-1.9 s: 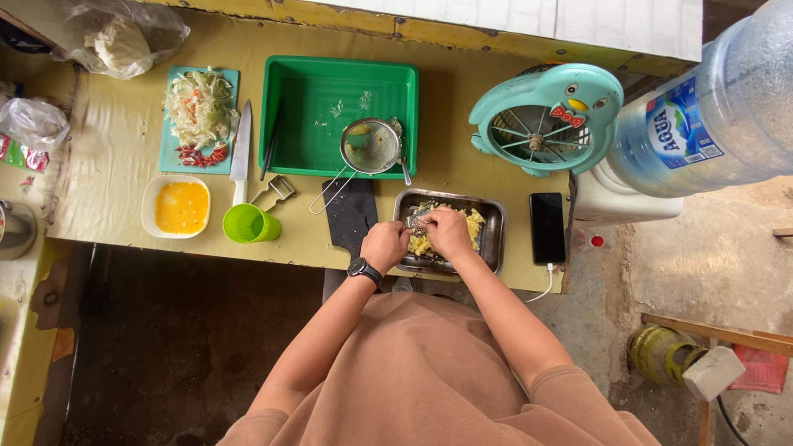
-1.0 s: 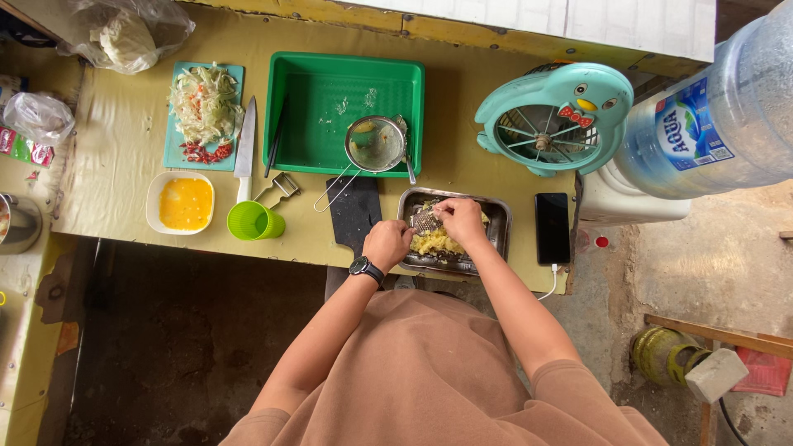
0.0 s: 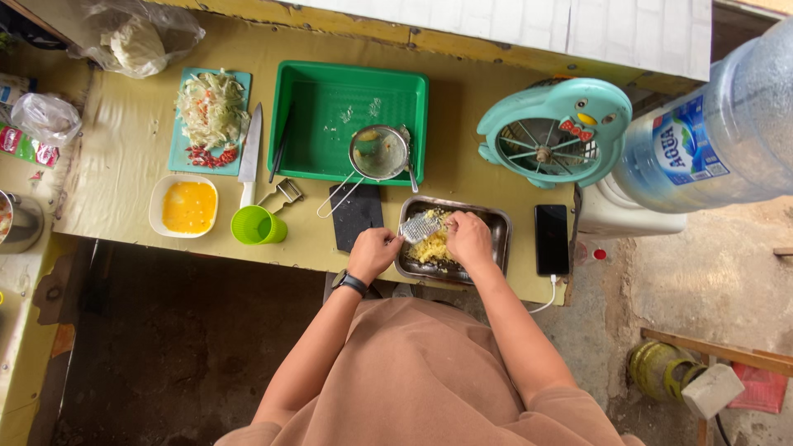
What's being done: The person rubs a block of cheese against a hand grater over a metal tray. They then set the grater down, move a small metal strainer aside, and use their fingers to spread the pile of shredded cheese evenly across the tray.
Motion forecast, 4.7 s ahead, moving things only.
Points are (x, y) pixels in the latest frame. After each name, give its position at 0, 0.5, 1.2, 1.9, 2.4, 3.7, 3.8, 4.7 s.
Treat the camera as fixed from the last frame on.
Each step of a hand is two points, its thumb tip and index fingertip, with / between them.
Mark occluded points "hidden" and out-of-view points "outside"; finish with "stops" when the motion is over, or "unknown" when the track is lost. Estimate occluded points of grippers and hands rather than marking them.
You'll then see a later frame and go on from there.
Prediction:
small metal hand grater: (419, 228) (412, 228) (393, 224) (399, 223) (415, 227) stops
yellow cheese chunk: (368, 135) (368, 135) (359, 124) (351, 114) (433, 178) (425, 219) (425, 219) hidden
left hand: (402, 237)/(393, 242) (391, 238)/(385, 246) (377, 231)/(372, 238) (379, 230)/(376, 237) (397, 236)/(390, 241) (406, 233)/(399, 237) stops
right hand: (452, 228)/(449, 224) (391, 158)/(394, 147) (366, 137)/(369, 117) (349, 121)/(356, 109) (430, 183)/(432, 179) (437, 224)/(433, 216) (432, 222)/(432, 214) (423, 222)/(419, 225)

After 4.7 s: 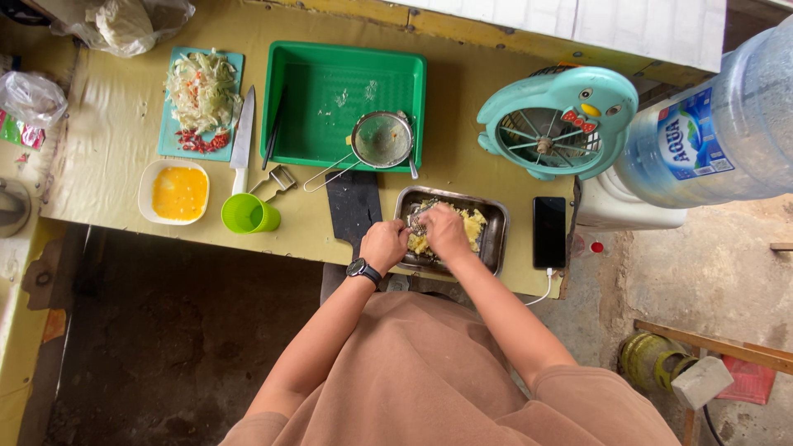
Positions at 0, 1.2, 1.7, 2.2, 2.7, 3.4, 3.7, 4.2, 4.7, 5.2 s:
right hand: (427, 218)/(422, 221) (439, 219)/(431, 210) (420, 224)/(412, 218) (433, 224)/(420, 213) (425, 220)/(421, 214) (429, 218)/(438, 210) (437, 220)/(436, 210) (427, 220)/(429, 212) (428, 217)/(426, 210) (425, 223)/(421, 218)

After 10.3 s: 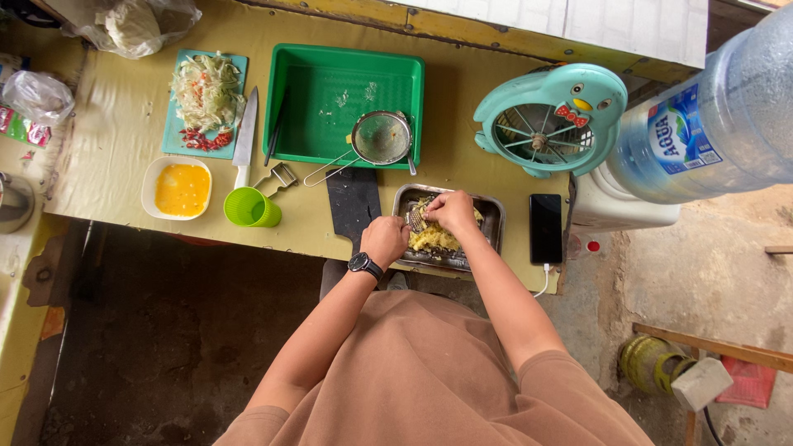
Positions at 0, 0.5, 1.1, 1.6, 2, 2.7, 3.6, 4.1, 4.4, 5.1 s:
small metal hand grater: (416, 219) (416, 221) (416, 219) (417, 219) (415, 213) (398, 218) (417, 215) stops
small yellow cheese piece: (348, 138) (348, 138) (348, 138) (348, 138) (348, 138) hidden (425, 190) (427, 213) hidden hidden
left hand: (408, 227)/(401, 232) (408, 226)/(402, 231) (408, 225)/(403, 229) (409, 226)/(403, 230) (396, 225)/(390, 229) (390, 231)/(388, 229) (398, 221)/(393, 226) (406, 224)/(401, 228) stops
right hand: (425, 215)/(428, 210) (426, 223)/(419, 213) (426, 217)/(418, 213) (427, 221)/(421, 211) (444, 205)/(443, 195) (355, 139)/(351, 139) (426, 195)/(425, 191) (427, 216)/(428, 215) (422, 214)/(424, 213) (420, 217)/(422, 214)

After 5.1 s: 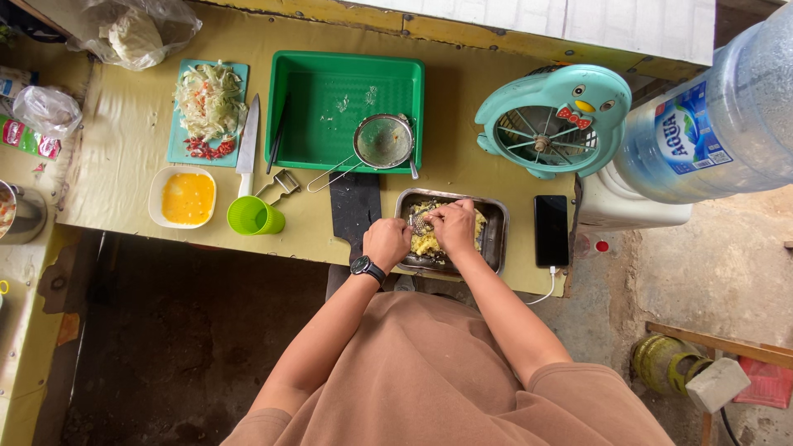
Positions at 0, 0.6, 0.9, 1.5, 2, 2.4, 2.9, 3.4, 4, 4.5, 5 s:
right hand: (425, 219)/(428, 217) (445, 222)/(448, 221) (445, 226)/(450, 218) (433, 221)/(434, 216) (427, 221)/(420, 218) (427, 238)/(427, 230) (449, 218)/(449, 207) (431, 221)/(429, 216) (424, 220)/(421, 220) (436, 217)/(431, 214) (419, 220)/(420, 216)

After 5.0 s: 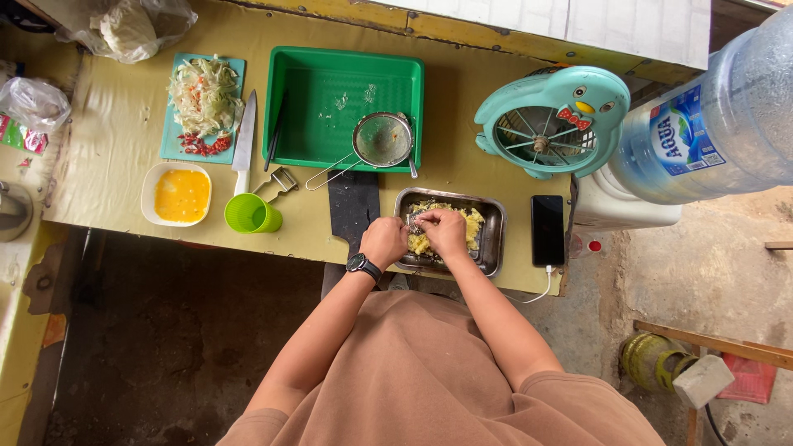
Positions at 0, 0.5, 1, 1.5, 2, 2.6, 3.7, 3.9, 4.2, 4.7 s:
small metal hand grater: (416, 223) (412, 222) (416, 223) (430, 228) (426, 223) (412, 199) (358, 153) (344, 155) (314, 153) (314, 153)
small metal mesh strainer: (383, 140) (383, 140) (383, 140) (383, 140) (383, 140) (383, 140) (383, 140) (383, 140) (355, 130) (343, 128)
left hand: (406, 227)/(402, 232) (405, 225)/(401, 230) (401, 230)/(396, 234) (407, 242)/(407, 259) (406, 238)/(408, 254) (391, 220)/(381, 236) (341, 177)/(334, 183) (331, 176)/(327, 182) (309, 176)/(309, 185) (302, 180)/(301, 188)
right hand: (418, 220)/(419, 216) (413, 242)/(413, 217) (413, 258)/(421, 220) (448, 223)/(451, 205) (417, 262)/(424, 214) (453, 219)/(443, 214) (446, 226)/(448, 213) (431, 205)/(437, 199) (420, 164)/(423, 159) (387, 124)/(382, 106)

